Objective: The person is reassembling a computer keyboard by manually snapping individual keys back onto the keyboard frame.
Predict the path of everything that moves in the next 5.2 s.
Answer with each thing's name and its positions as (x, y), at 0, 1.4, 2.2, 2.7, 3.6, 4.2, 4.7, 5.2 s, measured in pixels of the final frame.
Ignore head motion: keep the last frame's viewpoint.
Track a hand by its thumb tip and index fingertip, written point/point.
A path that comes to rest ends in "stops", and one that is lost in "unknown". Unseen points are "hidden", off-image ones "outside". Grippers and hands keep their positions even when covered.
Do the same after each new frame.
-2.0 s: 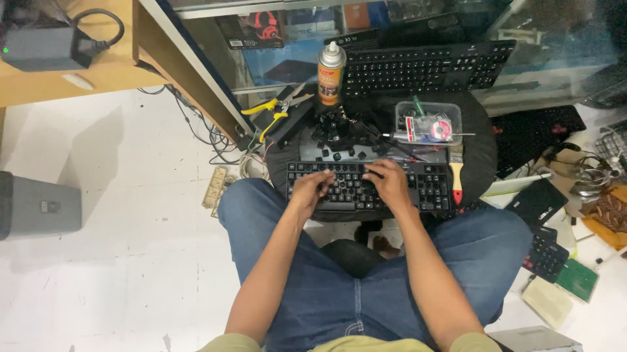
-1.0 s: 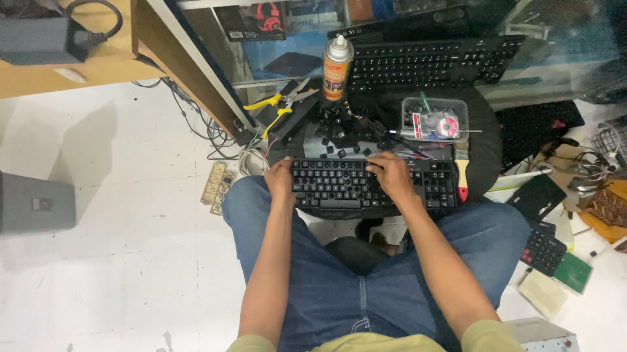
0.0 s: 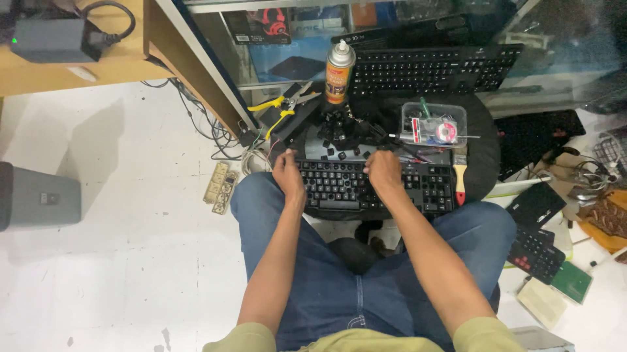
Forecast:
left hand: (288, 152)/(294, 153) (349, 181)/(354, 183) (358, 182)/(355, 182) (358, 184)/(357, 180) (350, 178)/(351, 176) (317, 164)/(319, 161) (324, 164)/(318, 159) (325, 164)/(320, 162)
right hand: (366, 169)/(367, 166) (367, 181)/(361, 177) (360, 187)/(361, 173) (361, 187)/(367, 175) (376, 183)/(384, 173) (397, 183)/(399, 174) stops

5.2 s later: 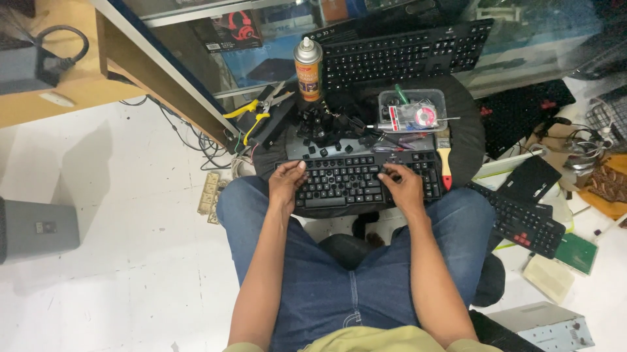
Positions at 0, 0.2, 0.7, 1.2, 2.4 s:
left hand: (304, 164)/(300, 162) (305, 163)/(300, 163) (307, 166)/(299, 163) (309, 167)/(300, 162) (328, 177)/(322, 167)
right hand: (380, 175)/(384, 165) (383, 170)/(385, 159) (382, 168)/(391, 155) (380, 168)/(390, 155) (336, 171)/(332, 163)

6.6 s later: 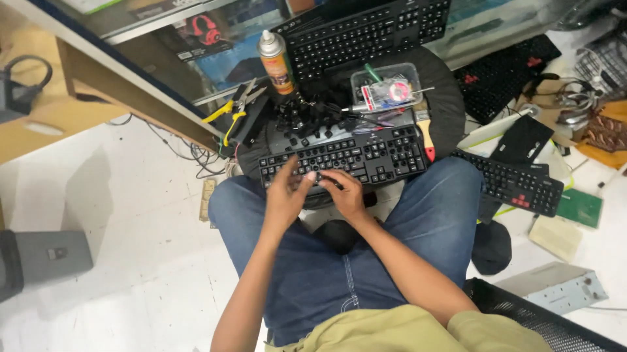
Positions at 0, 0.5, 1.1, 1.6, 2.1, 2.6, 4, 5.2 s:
black keycap: hidden hidden hidden hidden hidden hidden (304, 140) (281, 163)
left hand: (312, 175)/(297, 160) (296, 181)/(294, 176) (289, 175)/(288, 169) (290, 175)/(287, 169) (291, 174)/(288, 169) (291, 172)/(291, 167) (275, 162)/(275, 158) (274, 163)/(279, 157)
right hand: (320, 181)/(321, 172) (312, 178)/(312, 168) (324, 142)/(326, 135) (317, 139)/(316, 131) (321, 132)/(318, 128) (318, 130)/(317, 131) (302, 144)/(303, 138) (294, 163)/(290, 153)

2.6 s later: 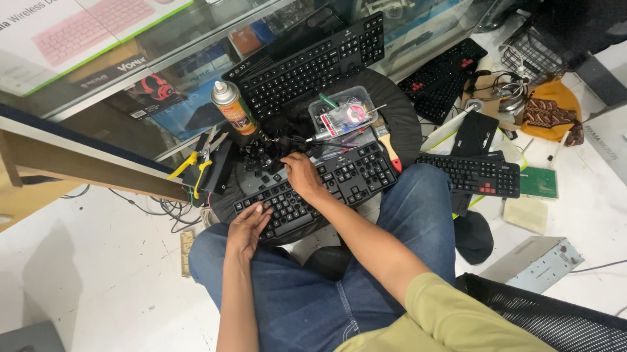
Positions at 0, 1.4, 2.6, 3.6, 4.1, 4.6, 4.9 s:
black keycap: hidden (269, 173) (251, 201) hidden hidden hidden hidden
left hand: (263, 208)/(262, 203) (245, 201)/(244, 196) (244, 202)/(247, 195) (235, 202)/(238, 202) (239, 213)/(225, 192) (264, 219)/(246, 188) (264, 220)/(249, 188)
right hand: (281, 161)/(281, 161) (269, 177)/(268, 171) (263, 199)/(257, 190) (320, 184)/(319, 174) (312, 186)/(312, 176) (291, 191)/(288, 182) (275, 194)/(270, 188)

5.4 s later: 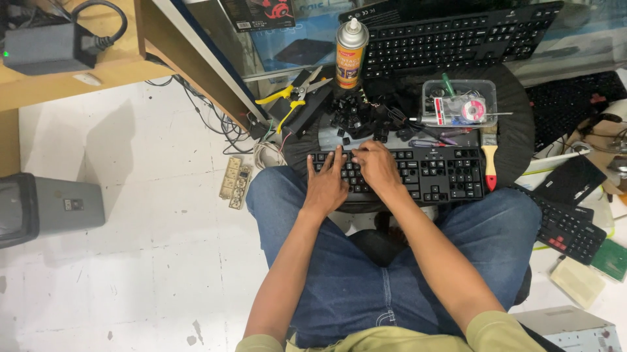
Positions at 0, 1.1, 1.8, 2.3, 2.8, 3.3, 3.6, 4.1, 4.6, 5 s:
black keycap: hidden hidden hidden hidden hidden hidden hidden (366, 118) (364, 121) (327, 156)
left hand: (342, 182)/(340, 146) (333, 174)/(326, 141) (305, 160)/(294, 143) (313, 160)/(306, 145) (312, 160)/(309, 147) (310, 165)/(303, 157) (307, 167)/(301, 159) (305, 170)/(298, 162) stops
right hand: (354, 157)/(353, 155) (355, 154)/(354, 148) (348, 152)/(350, 151) (352, 156)/(353, 156) (355, 155)/(358, 155) (358, 128)/(359, 118) (357, 124)/(358, 118) (366, 122)/(364, 114) (362, 124)/(363, 114) (329, 162)/(325, 149)

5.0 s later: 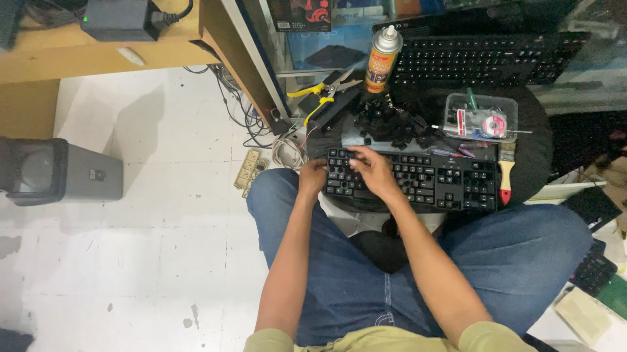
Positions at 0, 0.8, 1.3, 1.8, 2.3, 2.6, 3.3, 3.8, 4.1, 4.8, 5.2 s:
black keycap: (351, 155) (342, 163) (340, 171) (334, 169) stops
left hand: (323, 168)/(324, 161) (340, 161)/(339, 159) (321, 162)/(321, 164) (327, 166)/(326, 165) (328, 167)/(327, 166) (325, 167)/(326, 166) (326, 166)/(327, 166) (327, 167)/(327, 167) stops
right hand: (352, 161)/(350, 149) (342, 172)/(342, 154) (339, 174)/(337, 166) stops

